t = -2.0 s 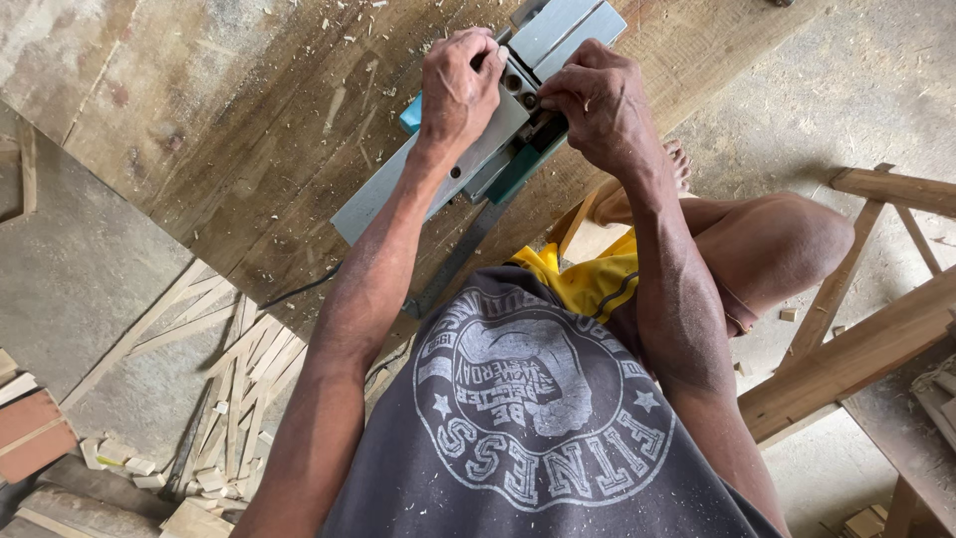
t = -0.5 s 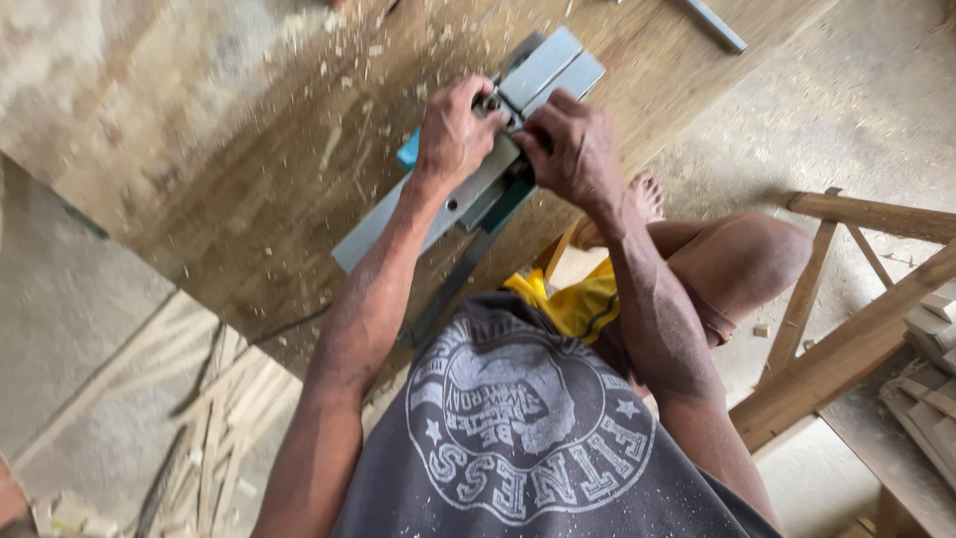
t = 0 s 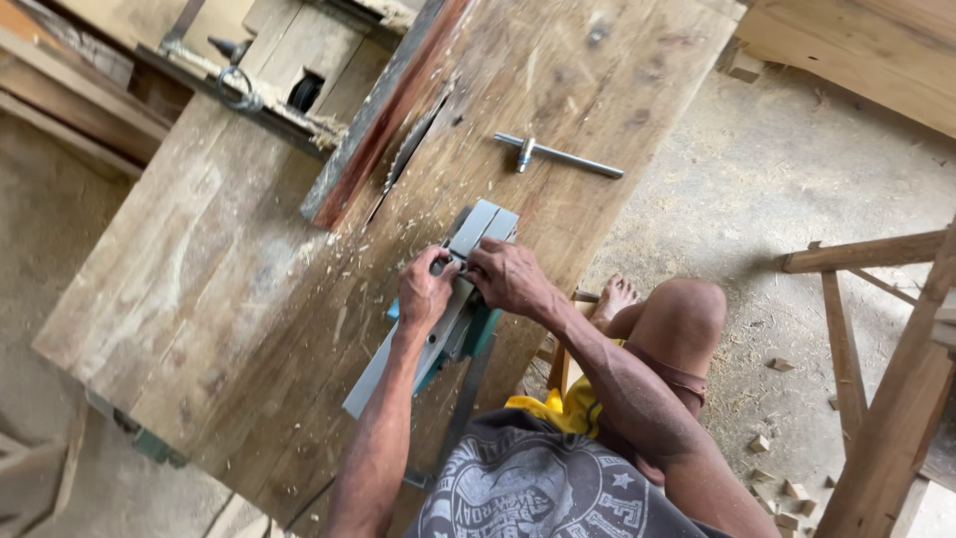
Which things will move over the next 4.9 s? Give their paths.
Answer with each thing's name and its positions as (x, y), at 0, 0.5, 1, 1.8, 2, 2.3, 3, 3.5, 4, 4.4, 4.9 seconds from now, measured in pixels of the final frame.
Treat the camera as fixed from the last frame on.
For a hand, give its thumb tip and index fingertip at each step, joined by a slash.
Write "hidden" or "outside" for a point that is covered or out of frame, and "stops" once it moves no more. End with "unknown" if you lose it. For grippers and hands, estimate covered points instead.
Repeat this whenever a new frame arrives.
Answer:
teal and silver electric planer: (445, 314) (460, 308) (466, 312) (461, 314) (458, 310) (453, 321) (447, 314) (434, 297) (445, 294) (443, 293) (438, 297)
left hand: (455, 266)/(443, 256) (468, 253)/(459, 246) (466, 251)/(458, 252) (471, 251)/(466, 250) (468, 258)/(468, 254) (463, 262)/(457, 266) (450, 256)/(446, 253) (437, 241)/(444, 235) (444, 225)/(443, 222) (433, 235)/(435, 226) (433, 241)/(432, 235)
right hand: (468, 276)/(479, 272) (485, 267)/(489, 263) (486, 269)/(493, 261) (491, 279)/(500, 271) (486, 280)/(495, 274) (512, 226)/(506, 232) (479, 118)/(476, 121) (469, 235)/(461, 232) (450, 245)/(440, 240) (445, 238)/(443, 240) (451, 251)/(440, 245)

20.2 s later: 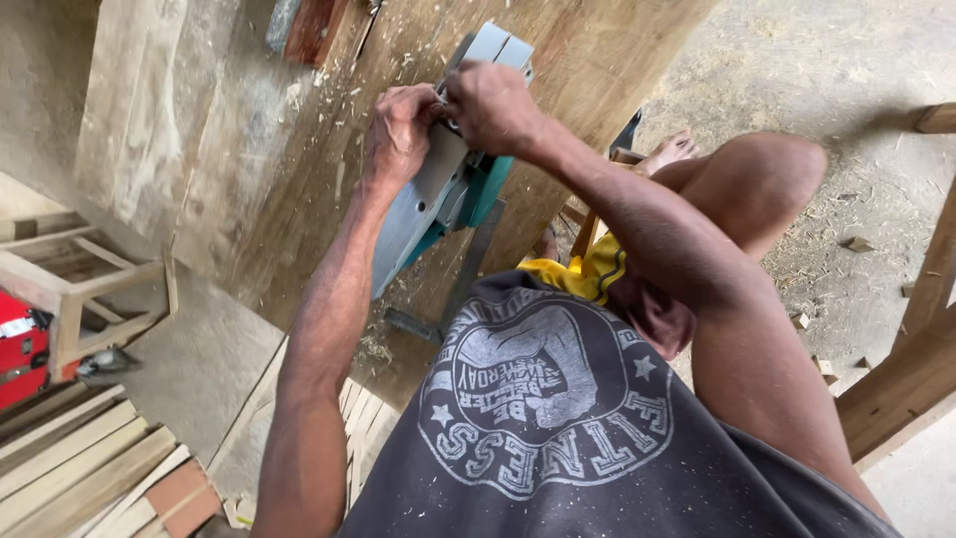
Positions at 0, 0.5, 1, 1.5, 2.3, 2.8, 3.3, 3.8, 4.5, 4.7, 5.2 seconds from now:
teal and silver electric planer: (444, 167) (456, 168) (442, 181) (420, 159) (392, 179) (405, 164) (405, 164) (405, 164) (405, 164) (407, 172) (410, 176)
steel try square: (468, 273) (468, 273) (468, 273) (449, 265) (460, 290) (364, 176) (402, 81) (424, 69) (415, 50) (403, 51) (385, 62)
left hand: (429, 108)/(432, 101) (456, 121)/(450, 116) (436, 117)/(443, 117) (387, 327)/(385, 350) (378, 374)/(377, 371) (244, 292)/(242, 298) (276, 164)/(276, 171) (320, 170)/(302, 163) (337, 176)/(318, 175) (336, 182)/(313, 178) (333, 186)/(306, 176)
right hand: (456, 101)/(470, 105) (481, 130)/(476, 130) (469, 123)/(475, 124) (462, 80)/(461, 82) (385, 58)/(396, 62) outside outside outside (478, 158)/(453, 131) (476, 170)/(454, 140) (468, 157)/(452, 134)

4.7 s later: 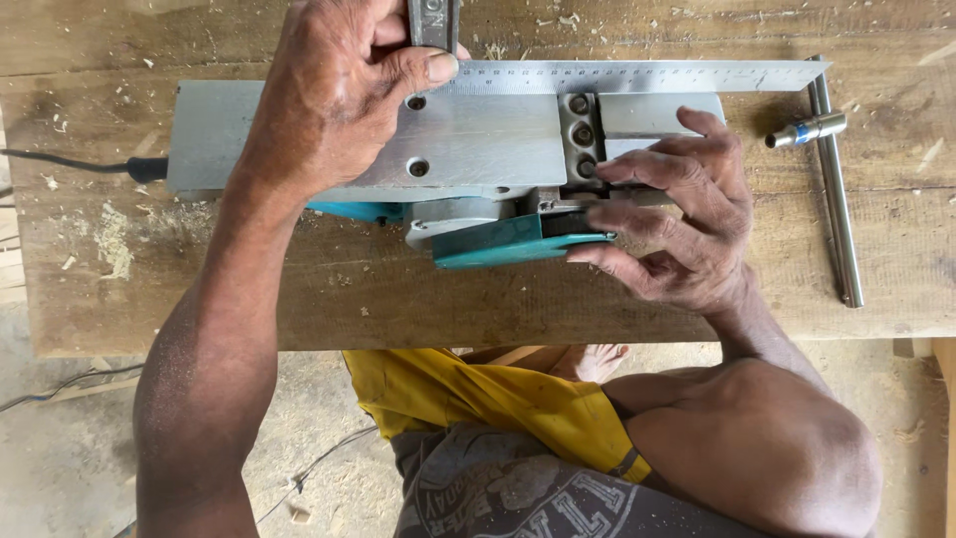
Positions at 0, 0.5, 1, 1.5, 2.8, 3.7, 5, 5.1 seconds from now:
steel try square: (597, 76) (577, 67) (588, 62) (590, 63) (585, 92) (593, 121) stops
left hand: (438, 61)/(428, 16) (433, 60)/outside (435, 59)/(428, 37) (437, 62)/(432, 33) (443, 79)/(430, 52) (443, 129)/(446, 96) (450, 132)/(438, 108) (452, 131)/(438, 108)
right hand: (567, 265)/(595, 218) (579, 247)/(597, 209) (585, 243)/(589, 202) (588, 243)/(583, 209) (577, 240)/(588, 199) (577, 232)/(589, 190) (577, 227)/(581, 198) (575, 226)/(581, 197)

